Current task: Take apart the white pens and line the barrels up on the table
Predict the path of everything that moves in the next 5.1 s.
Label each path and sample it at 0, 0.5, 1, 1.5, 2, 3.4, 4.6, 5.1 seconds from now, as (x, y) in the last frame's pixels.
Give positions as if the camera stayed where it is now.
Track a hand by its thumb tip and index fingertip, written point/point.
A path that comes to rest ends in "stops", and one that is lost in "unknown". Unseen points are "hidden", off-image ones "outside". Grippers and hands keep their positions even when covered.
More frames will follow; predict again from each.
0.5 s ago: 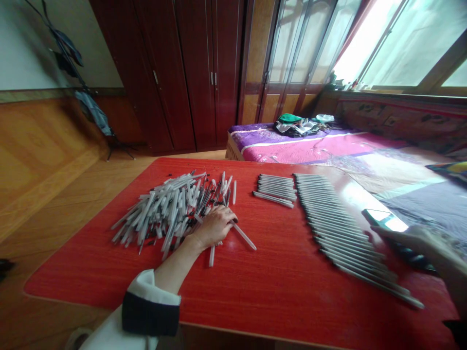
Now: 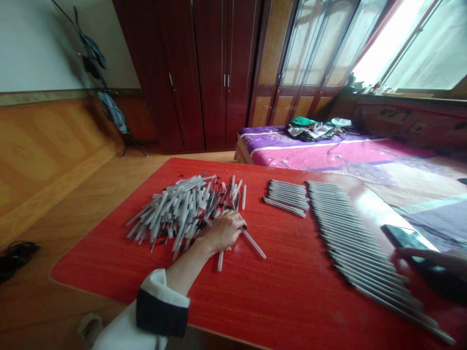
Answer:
translucent white pen barrel: (253, 242) (255, 234) (236, 201) (224, 200) (232, 210) (231, 204) (233, 201) (245, 199)
left hand: (242, 229)/(245, 229) (242, 222)/(247, 224) (234, 206)/(231, 194) (230, 199)/(230, 200) (231, 201)/(232, 203) (235, 204)/(231, 204) unknown

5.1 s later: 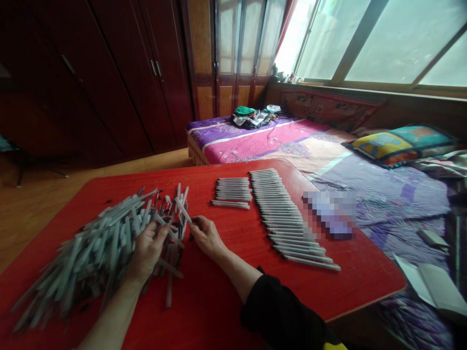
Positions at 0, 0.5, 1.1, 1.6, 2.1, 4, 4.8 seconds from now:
translucent white pen barrel: (185, 213) (186, 209) (190, 208) (190, 218) (188, 236) stops
white pen: hidden (171, 232) (158, 232) (147, 233) (139, 233) (132, 235) (151, 229)
right hand: (191, 225)/(187, 226) (191, 220)/(191, 226) (197, 216)/(195, 220) (198, 223)/(197, 222) (205, 210)/(206, 215) (166, 217)/(183, 213) (174, 218)/(179, 223)

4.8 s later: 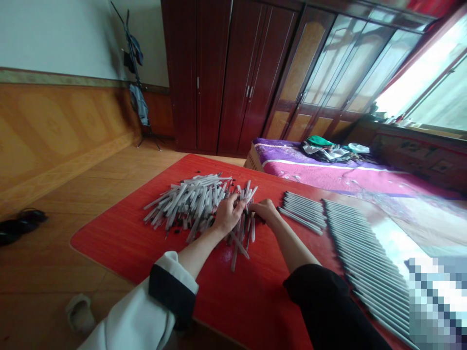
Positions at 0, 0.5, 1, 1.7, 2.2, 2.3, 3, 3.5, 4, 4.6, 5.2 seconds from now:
white pen: (240, 201) (237, 202) (234, 204) (245, 202) (248, 202) (246, 203) (237, 196) (233, 193) (231, 197) (233, 197) (241, 204)
thin black ink refill: hidden (250, 214) (247, 206) (273, 189) (271, 191) (272, 192) (252, 194) hidden hidden hidden hidden
left hand: (247, 200)/(245, 205) (247, 199)/(244, 203) (235, 189)/(235, 195) (252, 203)/(251, 201) (251, 205)/(252, 202) (251, 206)/(251, 203) (244, 200)/(242, 198) (240, 196)/(239, 198) (240, 195)/(239, 196) (241, 197)/(240, 199) (248, 203)/(247, 201)
right hand: (251, 204)/(253, 211) (247, 217)/(247, 220) (250, 207)/(247, 202) (285, 182)/(280, 186) (279, 184)/(274, 189) (280, 185)/(274, 190) (259, 197)/(253, 198) (243, 219)/(244, 220) (261, 206)/(256, 205) (252, 212)/(250, 211) (255, 204)/(254, 203)

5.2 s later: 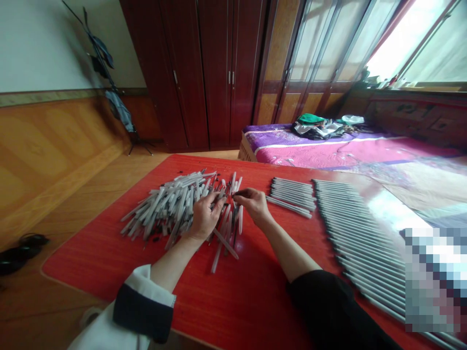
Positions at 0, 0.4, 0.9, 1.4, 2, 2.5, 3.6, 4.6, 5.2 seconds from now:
left hand: (224, 198)/(224, 196) (225, 200)/(225, 197) (226, 200)/(228, 197) (227, 200)/(227, 197) (231, 204)/(235, 198) (225, 200)/(225, 195) (226, 199)/(227, 192) (225, 199)/(227, 194) (226, 203)/(227, 197)
right hand: (234, 198)/(234, 197) (242, 192)/(239, 186) (243, 191)/(241, 189) (233, 200)/(230, 197) (233, 198)/(231, 191) (226, 199)/(225, 196) (233, 192)/(230, 192) (232, 194)/(227, 194) (234, 195)/(233, 197)

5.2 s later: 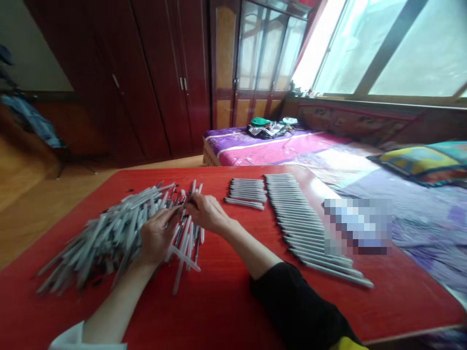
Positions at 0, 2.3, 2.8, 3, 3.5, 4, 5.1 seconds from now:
right hand: (188, 206)/(189, 207) (187, 208)/(191, 213) (185, 202)/(194, 209) (188, 203)/(194, 208) (192, 193)/(197, 209) (187, 201)/(183, 205) (186, 203)/(182, 207)

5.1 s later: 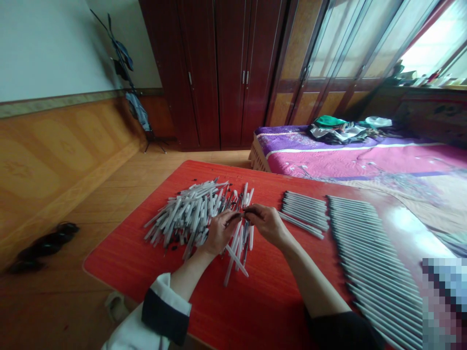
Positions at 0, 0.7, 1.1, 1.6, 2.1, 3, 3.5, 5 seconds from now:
white pen: (235, 217) (235, 216) (234, 216) (235, 216) (235, 216) (229, 208) (223, 206) (213, 211)
left hand: (240, 218)/(244, 216) (239, 218)/(243, 215) (239, 218)/(242, 215) (240, 219)/(242, 215) (239, 219)/(242, 214) (231, 212)/(234, 209) (228, 206)/(231, 209) (205, 197)/(206, 198)
right hand: (246, 214)/(241, 215) (248, 215)/(242, 214) (248, 214)/(243, 213) (246, 214)/(246, 220) (246, 213)/(244, 217) (252, 203)/(252, 216) (247, 208)/(242, 207) (247, 245)/(245, 242)

